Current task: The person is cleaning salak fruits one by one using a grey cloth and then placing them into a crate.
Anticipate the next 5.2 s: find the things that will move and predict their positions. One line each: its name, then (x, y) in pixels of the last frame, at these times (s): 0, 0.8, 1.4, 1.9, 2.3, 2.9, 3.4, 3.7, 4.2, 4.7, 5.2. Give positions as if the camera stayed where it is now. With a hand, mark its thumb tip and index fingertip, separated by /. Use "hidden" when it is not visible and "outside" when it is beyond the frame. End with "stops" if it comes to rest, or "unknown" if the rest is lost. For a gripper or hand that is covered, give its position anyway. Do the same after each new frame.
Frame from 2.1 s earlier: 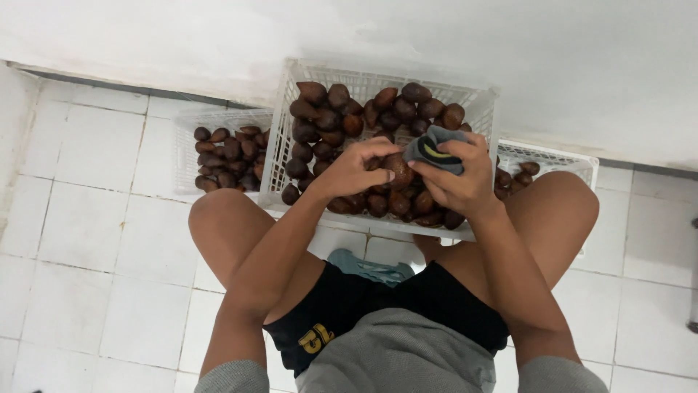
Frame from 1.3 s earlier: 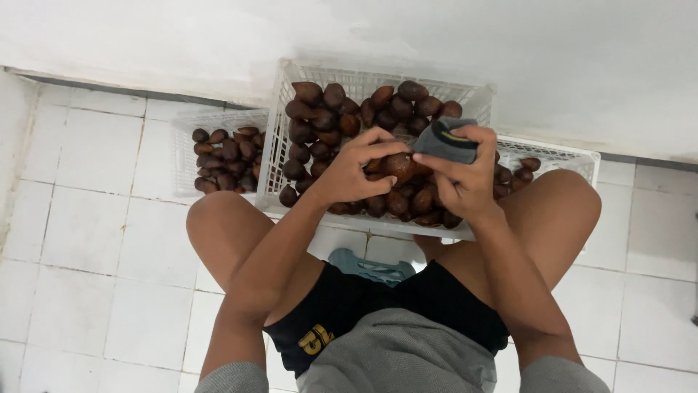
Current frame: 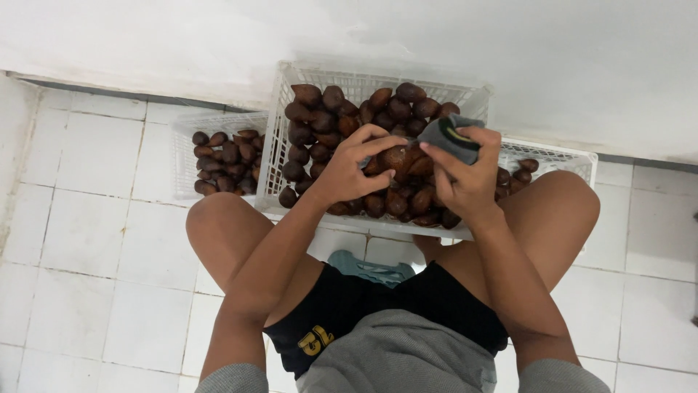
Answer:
grey cloth: (452, 138) (412, 147) (413, 142) (430, 148) (409, 154) (425, 157) (417, 157) (419, 162) (431, 155) (417, 170) (431, 165)
brown salak fruit: (396, 160) (390, 162) (390, 159) (409, 151) (395, 159) (406, 153) (396, 141) (400, 143) (404, 147) (412, 166) (428, 150)
left hand: (393, 170)/(404, 140) (405, 167)/(405, 144) (402, 159)/(395, 151) (409, 165)/(403, 145) (401, 168)/(389, 150) (406, 168)/(391, 147) (399, 153)/(383, 138) (402, 156)/(387, 139) (406, 162)/(393, 143) (408, 175)/(415, 159) (409, 152)/(396, 142)
right hand: (441, 150)/(422, 146) (413, 157)/(407, 127) (413, 167)/(412, 128) (456, 124)/(437, 120) (422, 145)/(413, 125) (459, 131)/(427, 121) (436, 143)/(428, 135) (421, 154)/(424, 141) (441, 140)/(445, 128) (433, 142)/(426, 130) (470, 125)/(443, 118)

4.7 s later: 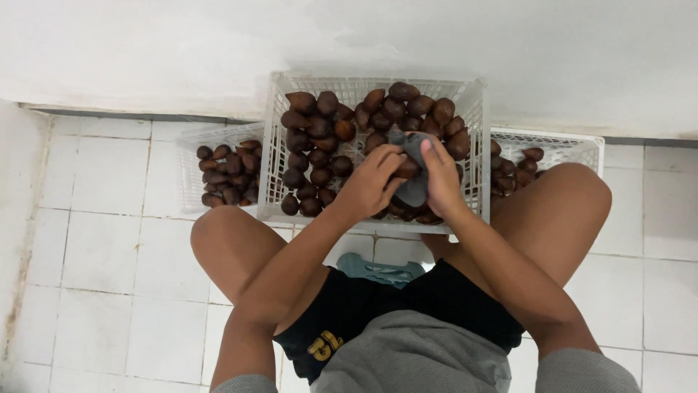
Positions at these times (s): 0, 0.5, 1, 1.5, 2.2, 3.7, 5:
grey cloth: (413, 169) (426, 164) (411, 159) (414, 157) (419, 162) (427, 154) (429, 162)
brown salak fruit: (407, 166) (422, 149) (401, 158) (401, 159) (408, 153) (395, 155) (396, 170)
left hand: (402, 175)/(407, 159) (401, 152)/(388, 143) (405, 166)/(396, 146) (403, 166)/(401, 146) (417, 171)/(397, 142) (402, 167)/(397, 144) (402, 183)/(396, 158)
right hand: (426, 140)/(419, 129) (462, 121)/(436, 115) (427, 143)/(414, 124) (424, 149)/(418, 123) (445, 132)/(423, 121) (421, 151)/(427, 137) (421, 160)/(428, 145)

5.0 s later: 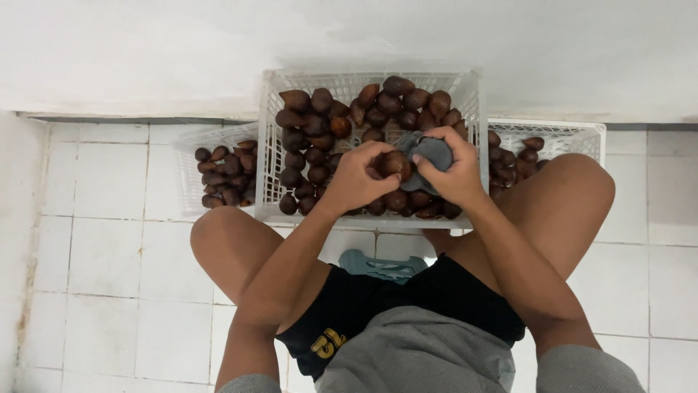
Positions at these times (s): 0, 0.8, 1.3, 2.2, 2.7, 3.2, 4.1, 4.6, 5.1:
grey cloth: (428, 157) (428, 159) (434, 156) (441, 150) (420, 163) (413, 157) (418, 163) (420, 161) (411, 149)
brown salak fruit: (394, 166) (396, 170) (396, 167) (406, 157) (405, 152) (399, 158) (404, 159) (405, 153) (391, 157)
left hand: (400, 179)/(394, 154) (401, 182)/(395, 151) (398, 178)/(402, 152) (405, 172)/(407, 137) (410, 166)/(401, 138) (405, 164)/(402, 140) (412, 174)/(407, 141) (411, 169)/(399, 142) (411, 171)/(399, 145)
right hand: (419, 155)/(426, 140) (421, 161)/(420, 141) (425, 158)/(430, 142) (458, 125)/(450, 118) (446, 132)/(423, 124) (424, 140)/(414, 127) (437, 130)/(416, 127) (443, 128)/(418, 127) (413, 159)/(405, 126)

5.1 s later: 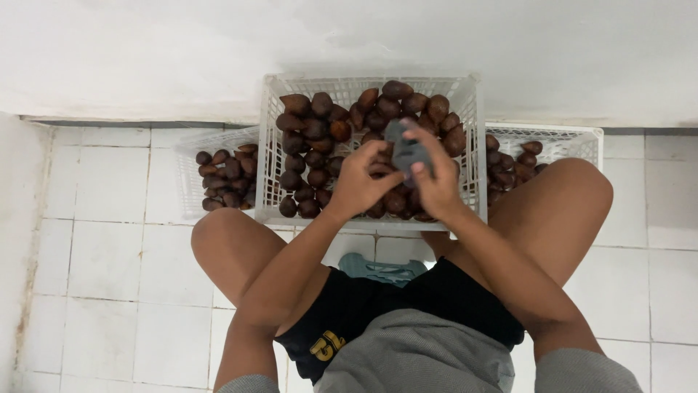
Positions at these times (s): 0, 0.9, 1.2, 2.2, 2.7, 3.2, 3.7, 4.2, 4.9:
grey cloth: (409, 152) (425, 157) (424, 152) (427, 158) (439, 153) (437, 155) (427, 158) stops
brown salak fruit: (389, 159) (404, 153) (377, 141) (376, 146) (403, 173) (405, 175) (407, 161) (406, 156) (402, 152)
left hand: (410, 174)/(397, 147) (409, 170)/(401, 132) (385, 156)/(368, 117) (377, 159)/(375, 124) (404, 191)/(405, 148) (410, 191)/(412, 149) (410, 180)/(398, 137) (403, 168)/(408, 138) (394, 163)/(401, 131)
right hand: (411, 161)/(403, 129) (452, 114)/(415, 116) (481, 110)/(428, 108) (455, 146)/(435, 121) (478, 123)/(424, 106) (469, 120)/(419, 111) (449, 141)/(426, 130) (453, 133)/(430, 118) (425, 142)/(433, 121)

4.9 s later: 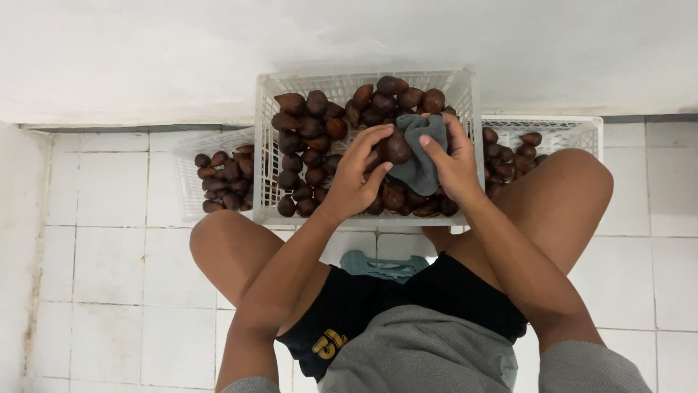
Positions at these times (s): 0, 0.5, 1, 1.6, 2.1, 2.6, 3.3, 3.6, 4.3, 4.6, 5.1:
grey cloth: (420, 152) (423, 151) (427, 149) (408, 151) (425, 136) (414, 157) (410, 154) (418, 163) stops
brown salak fruit: (396, 147) (393, 150) (398, 161) (389, 158) (382, 141) (399, 156) (398, 158) (408, 152) (410, 159) (412, 154) (402, 155)
left hand: (389, 159)/(394, 127) (402, 164)/(395, 127) (406, 177)/(402, 137) (403, 169)/(397, 137) (385, 150)/(383, 125) (402, 169)/(392, 137) (402, 165)/(402, 147) (407, 169)/(395, 130) (408, 171)/(406, 142) (407, 173)/(408, 136) (405, 170)/(400, 136)
right hand: (420, 137)/(428, 115) (422, 137)/(431, 120) (417, 142)/(426, 121) (410, 151)/(405, 125) (438, 135)/(434, 105) (415, 119)/(399, 125) (413, 129)/(400, 127) (434, 113)/(406, 120) (438, 120)/(411, 120) (440, 118)/(410, 123) (434, 120)/(409, 124)

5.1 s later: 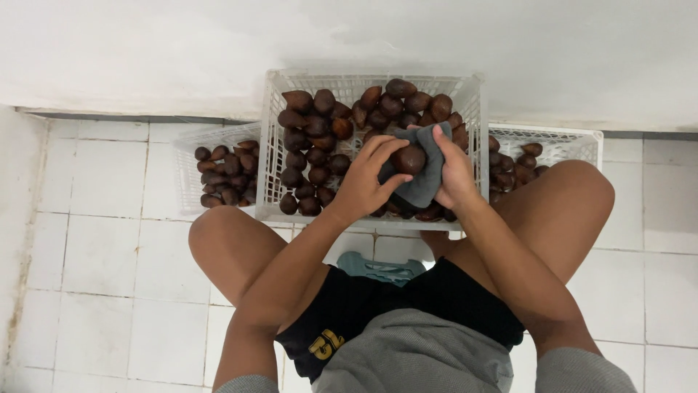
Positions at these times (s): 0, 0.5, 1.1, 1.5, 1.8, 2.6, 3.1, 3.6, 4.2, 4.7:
grey cloth: (422, 167) (413, 156) (430, 151) (429, 151) (426, 152) (384, 151) (215, 136) (134, 129) (248, 182) (218, 150)
brown salak fruit: (409, 158) (393, 165) (394, 148) (379, 142) (382, 146) (377, 138) (199, 122) (117, 121) hidden hidden
left hand: (411, 173)/(409, 139) (400, 174)/(401, 148) (388, 152)/(378, 147) (368, 132)/(361, 151) (377, 138)/(376, 131) (327, 138)/(318, 124) (97, 134)/(121, 141) (83, 179)/(74, 179) (90, 168)/(85, 170) (97, 163)/(92, 166)
right hand: (441, 125)/(415, 128) (404, 163)/(404, 130) (467, 113)/(431, 112) (456, 120)/(431, 116) (454, 124)/(438, 121) (369, 128)/(382, 114) (205, 118)/(207, 102) (107, 116)/(114, 111) (256, 189)/(253, 170) (226, 150)/(228, 141)

